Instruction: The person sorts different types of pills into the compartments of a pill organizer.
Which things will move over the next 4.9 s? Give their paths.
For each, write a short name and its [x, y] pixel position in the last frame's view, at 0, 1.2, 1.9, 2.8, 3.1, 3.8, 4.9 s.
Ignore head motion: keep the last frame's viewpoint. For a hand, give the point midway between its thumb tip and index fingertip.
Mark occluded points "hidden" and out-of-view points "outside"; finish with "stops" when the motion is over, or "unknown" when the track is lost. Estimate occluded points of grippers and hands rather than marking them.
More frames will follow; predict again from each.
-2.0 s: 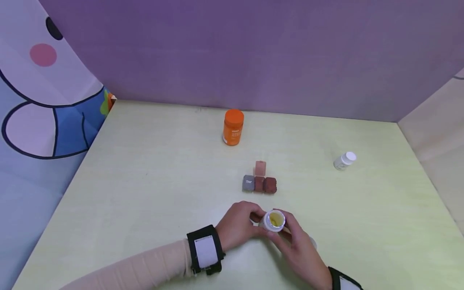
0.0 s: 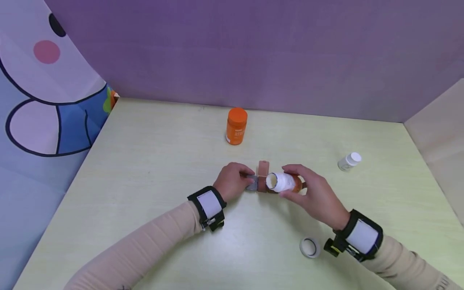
white pill bottle with orange label: [284, 183] [277, 179] [271, 179] [278, 182] [280, 181] [283, 212] [271, 246]
right hand: [277, 181] [268, 179] [264, 180] [271, 181] [272, 181] [277, 209] [265, 240]

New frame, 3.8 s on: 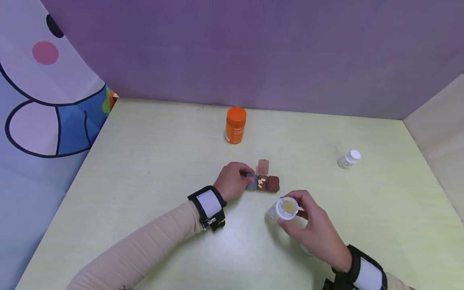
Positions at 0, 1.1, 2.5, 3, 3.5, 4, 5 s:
white pill bottle with orange label: [283, 210] [271, 244] [271, 242] [271, 243] stops
white bottle cap: [308, 249] [308, 249] [308, 249] [308, 249] [316, 237] [315, 236] [296, 240]
left hand: [251, 175] [249, 170] [269, 238] [270, 238] [270, 239] stops
right hand: [276, 207] [265, 238] [285, 233] [303, 241] [305, 234] [306, 232] [288, 236]

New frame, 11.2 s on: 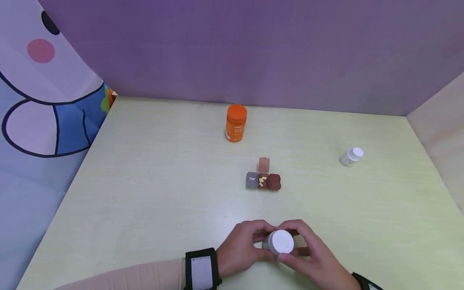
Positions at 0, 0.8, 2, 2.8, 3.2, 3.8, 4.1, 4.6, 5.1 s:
white pill bottle with orange label: [276, 242] [276, 243] [275, 242] [275, 243] [276, 243] [276, 243] [283, 232] [329, 185] [357, 172]
white bottle cap: [282, 242] [282, 242] [282, 242] [282, 242] [282, 242] [282, 242] [291, 231] [339, 180] [368, 167]
left hand: [275, 239] [274, 239] [274, 240] [274, 238] [259, 198] [253, 175] stops
right hand: [273, 237] [273, 235] [271, 238] [270, 238] [270, 237] [269, 238] [279, 227] [325, 181] [350, 172]

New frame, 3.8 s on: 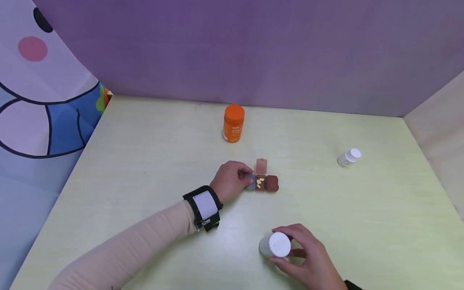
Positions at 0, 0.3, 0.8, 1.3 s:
white pill bottle with orange label: [273, 245] [281, 233] [327, 186] [355, 173]
white bottle cap: [280, 244] [288, 233] [337, 181] [366, 168]
right hand: [266, 240] [277, 229] [323, 183] [348, 173]

